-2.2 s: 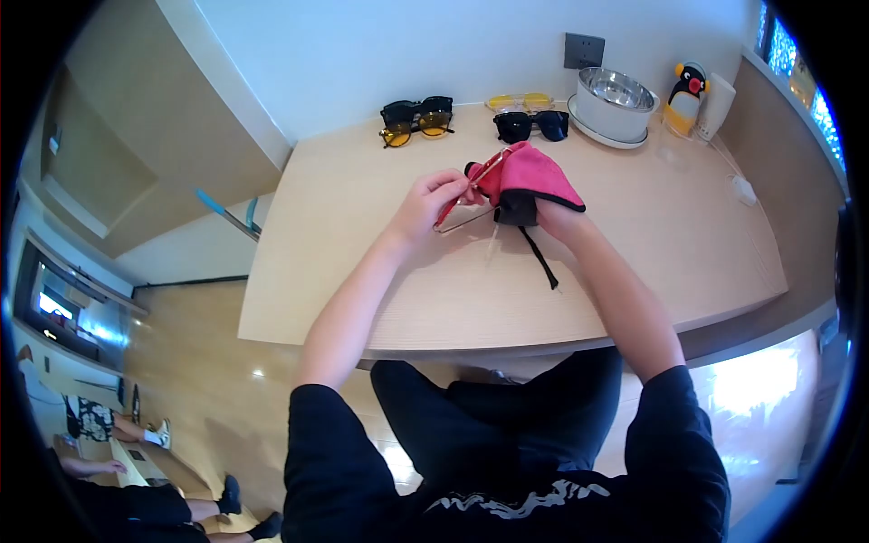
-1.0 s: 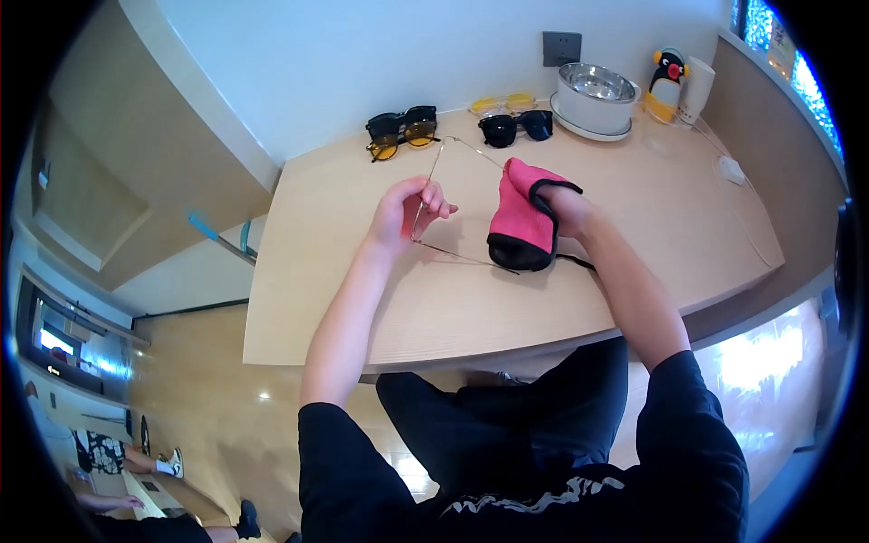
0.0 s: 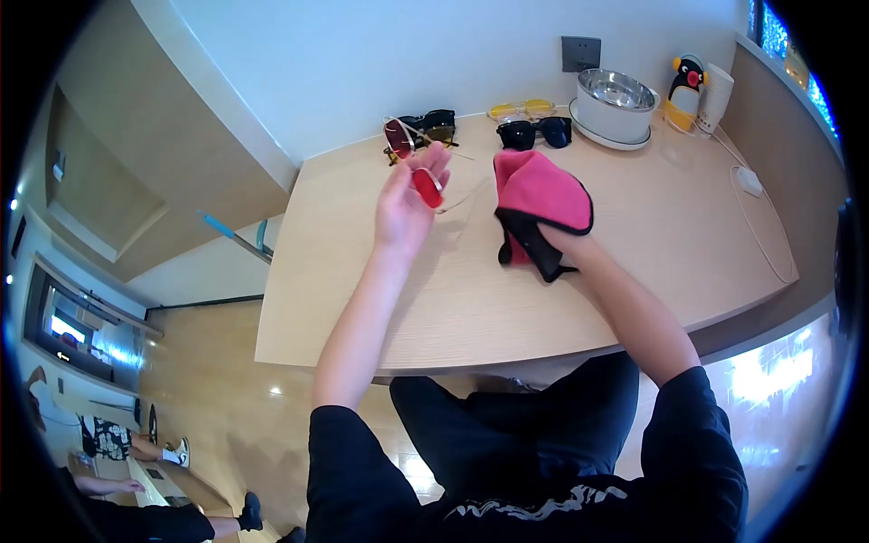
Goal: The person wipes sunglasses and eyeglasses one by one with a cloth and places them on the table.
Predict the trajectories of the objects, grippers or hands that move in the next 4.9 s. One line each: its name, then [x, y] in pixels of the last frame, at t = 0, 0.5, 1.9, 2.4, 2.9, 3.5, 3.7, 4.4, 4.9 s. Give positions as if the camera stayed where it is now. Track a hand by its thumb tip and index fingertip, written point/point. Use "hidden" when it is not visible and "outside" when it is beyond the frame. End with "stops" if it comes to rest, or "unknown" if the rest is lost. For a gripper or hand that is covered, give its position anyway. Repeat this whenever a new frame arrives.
red-lens sunglasses with thin metal frame: [415, 163] [443, 174] [508, 168] [512, 166] [516, 168] [507, 199] [496, 187] [470, 171] [456, 172]
pink and gray cleaning cloth: [540, 206] [502, 241] [529, 212] [528, 211] [531, 213] [538, 210] [531, 213] [515, 230] [510, 229]
left hand: [400, 165]/[416, 159] [430, 173]/[448, 168] [507, 220]/[513, 222] [500, 222]/[505, 223] [499, 225]/[502, 219] [499, 229]/[503, 218] [486, 210]/[490, 200] [479, 193]/[495, 189] [462, 184]/[479, 178]
right hand: [518, 194]/[516, 174] [470, 252]/[466, 230] [512, 189]/[497, 184] [516, 189]/[509, 185] [517, 204]/[513, 195] [520, 200]/[520, 180] [514, 206]/[513, 183] [496, 227]/[482, 206] [495, 225]/[485, 198]

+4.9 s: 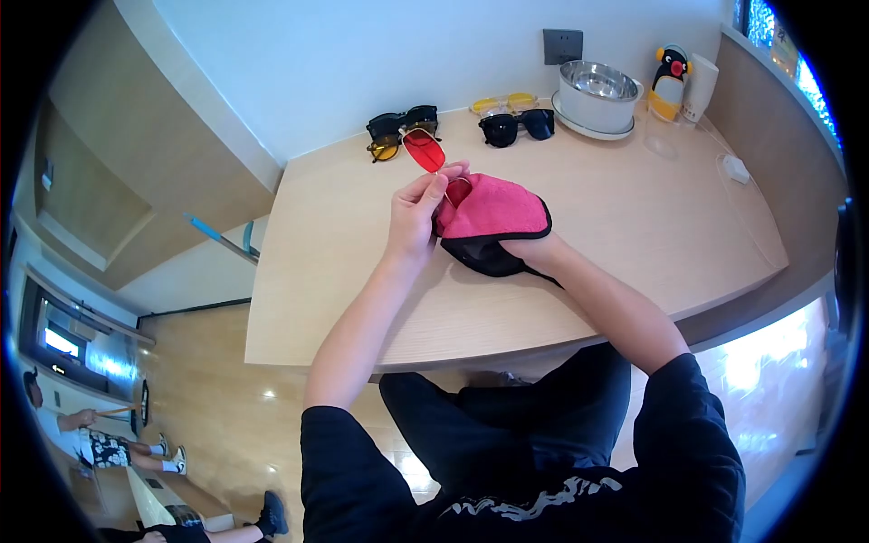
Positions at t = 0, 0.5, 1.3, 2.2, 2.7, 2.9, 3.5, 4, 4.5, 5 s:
red-lens sunglasses with thin metal frame: [437, 166] [427, 162] [441, 172] [420, 166] [349, 176] [354, 176] [338, 167] [347, 135] [336, 140] [336, 140]
pink and gray cleaning cloth: [493, 221] [507, 208] [495, 224] [507, 208] [515, 203] stops
left hand: [443, 177]/[460, 171] [419, 167]/[437, 158] [430, 173]/[450, 165] [417, 170]/[430, 168] [340, 183]/[342, 180] [341, 182]/[342, 179] [327, 173]/[327, 169] [334, 140]/[336, 138] [364, 114]/[363, 109] [520, 132]/[515, 124]
right hand: [478, 217]/[467, 191] [492, 207]/[489, 187] [477, 211]/[468, 202] [494, 192]/[486, 192] [512, 180]/[517, 174] [509, 177]/[514, 170] [510, 179]/[513, 173] [510, 181]/[512, 172] [506, 179]/[513, 171] [515, 171]/[507, 172]

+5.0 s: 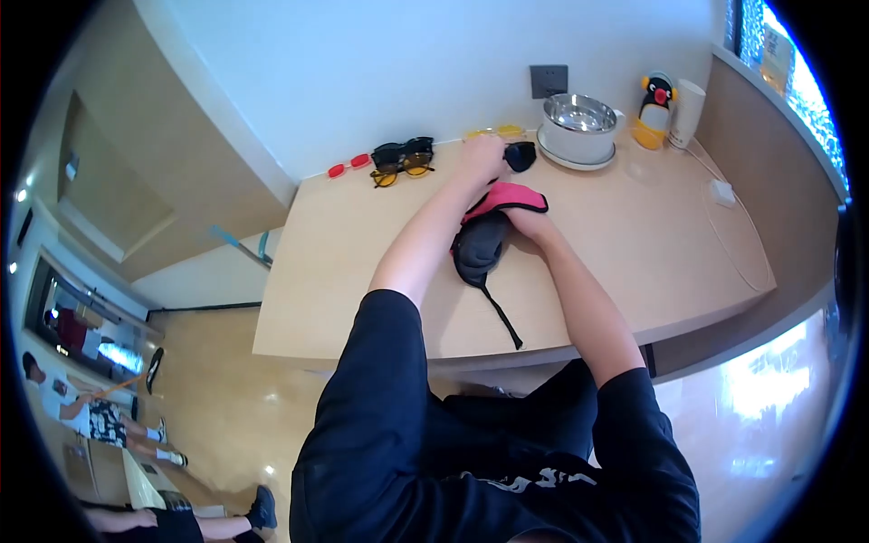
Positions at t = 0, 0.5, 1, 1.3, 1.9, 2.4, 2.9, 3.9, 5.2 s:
pink and gray cleaning cloth: [490, 228] [480, 217] [464, 234] [513, 247] [476, 217] [495, 233] [495, 233] [492, 228] [499, 235]
large black sunglasses: [511, 157] [397, 192] [420, 232] [413, 245] [413, 237] [407, 224] [424, 233] [383, 210] [433, 244]
left hand: [501, 164]/[498, 157] [399, 188]/[404, 193] [405, 234]/[416, 241] [404, 245]/[410, 254] [402, 226]/[409, 256] [397, 217]/[404, 241] [412, 222]/[417, 248] [370, 202]/[382, 215] [426, 232]/[427, 259]
right hand: [489, 201]/[484, 202] [490, 187]/[474, 198] [452, 236]/[440, 229] [497, 201]/[488, 199] [458, 197]/[445, 192] [482, 207]/[475, 212] [481, 215]/[472, 212] [493, 190]/[484, 202] [486, 214]/[480, 212]

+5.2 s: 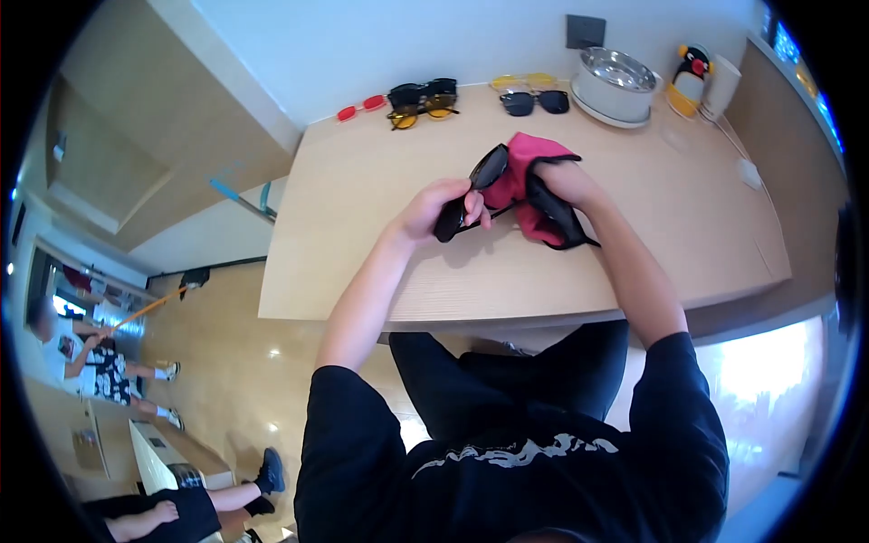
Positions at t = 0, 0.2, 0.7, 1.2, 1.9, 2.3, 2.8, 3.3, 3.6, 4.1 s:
pink and gray cleaning cloth: [540, 186] [540, 186] [530, 186] [523, 188] [501, 201] [546, 166] [465, 207] [544, 161] [522, 157] [488, 192]
large black sunglasses: [471, 191] [475, 192] [416, 155] [436, 161] [414, 153] [385, 155] [428, 148] [397, 155] [423, 145] [450, 139]
left hand: [465, 178]/[465, 209] [467, 178]/[468, 210] [410, 147]/[421, 163] [426, 148]/[440, 162] [405, 143]/[417, 153] [375, 144]/[388, 151] [416, 143]/[435, 149] [384, 149]/[398, 153] [408, 143]/[434, 133] [452, 156]/[478, 150]
right hand: [528, 163]/[519, 160] [527, 168]/[520, 165] [530, 150]/[519, 158] [527, 152]/[512, 158] [478, 200]/[478, 194] [558, 121]/[554, 122] [459, 211]/[455, 193] [544, 149]/[541, 127] [518, 133]/[502, 132] [473, 181]/[465, 175]

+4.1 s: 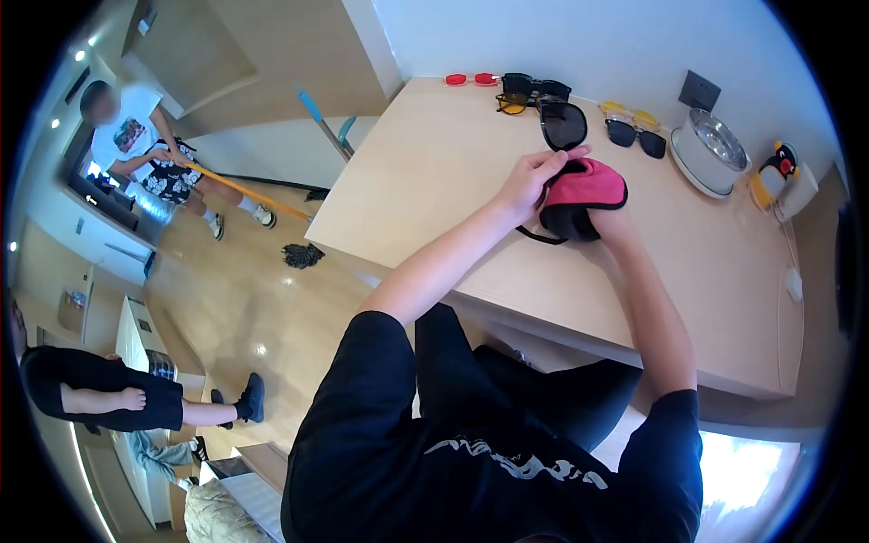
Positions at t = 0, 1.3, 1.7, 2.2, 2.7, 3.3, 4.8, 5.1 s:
pink and gray cleaning cloth: [581, 195] [583, 195] [585, 193] [587, 196] [587, 194] [606, 186] [615, 185] [609, 189]
large black sunglasses: [565, 136] [561, 135] [563, 136] [563, 138] [548, 134] [591, 163] [593, 162] [585, 161]
left hand: [563, 151]/[585, 156] [566, 149]/[583, 158] [562, 145]/[584, 159] [566, 155]/[584, 159] [546, 131]/[565, 142] [573, 182]/[577, 193] [581, 178]/[574, 194] [574, 169]/[573, 188]
right hand: [572, 180]/[565, 173] [576, 178]/[571, 168] [582, 174]/[574, 173] [584, 177]/[577, 174] [580, 177]/[576, 168] [597, 178]/[595, 160] [614, 172]/[612, 159] [608, 170]/[608, 160]

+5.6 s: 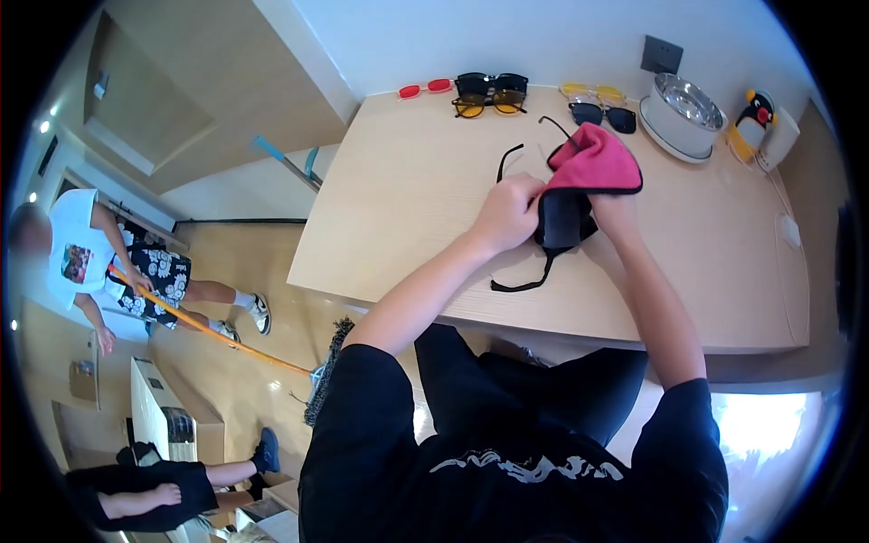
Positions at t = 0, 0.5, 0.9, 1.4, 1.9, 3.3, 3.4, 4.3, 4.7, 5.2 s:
pink and gray cleaning cloth: [588, 176] [575, 179] [581, 173] [586, 181] [583, 183] [640, 177] stops
large black sunglasses: [546, 170] [520, 166] [536, 169] [547, 172] [538, 174] [496, 135] [496, 133] [508, 115] stops
left hand: [543, 192]/[542, 193] [542, 199]/[544, 189] [536, 175]/[493, 119] [532, 175]/[514, 152] [526, 176]/[513, 149] [486, 127]/[481, 126] [486, 125]/[482, 123] [489, 111]/[487, 106] [540, 99]/[539, 88] [609, 125]/[604, 116]
right hand: [577, 175]/[580, 158] [571, 174]/[572, 149] [573, 170]/[572, 154] [570, 177]/[576, 158] [577, 168]/[569, 149] [680, 146]/[655, 134] stops

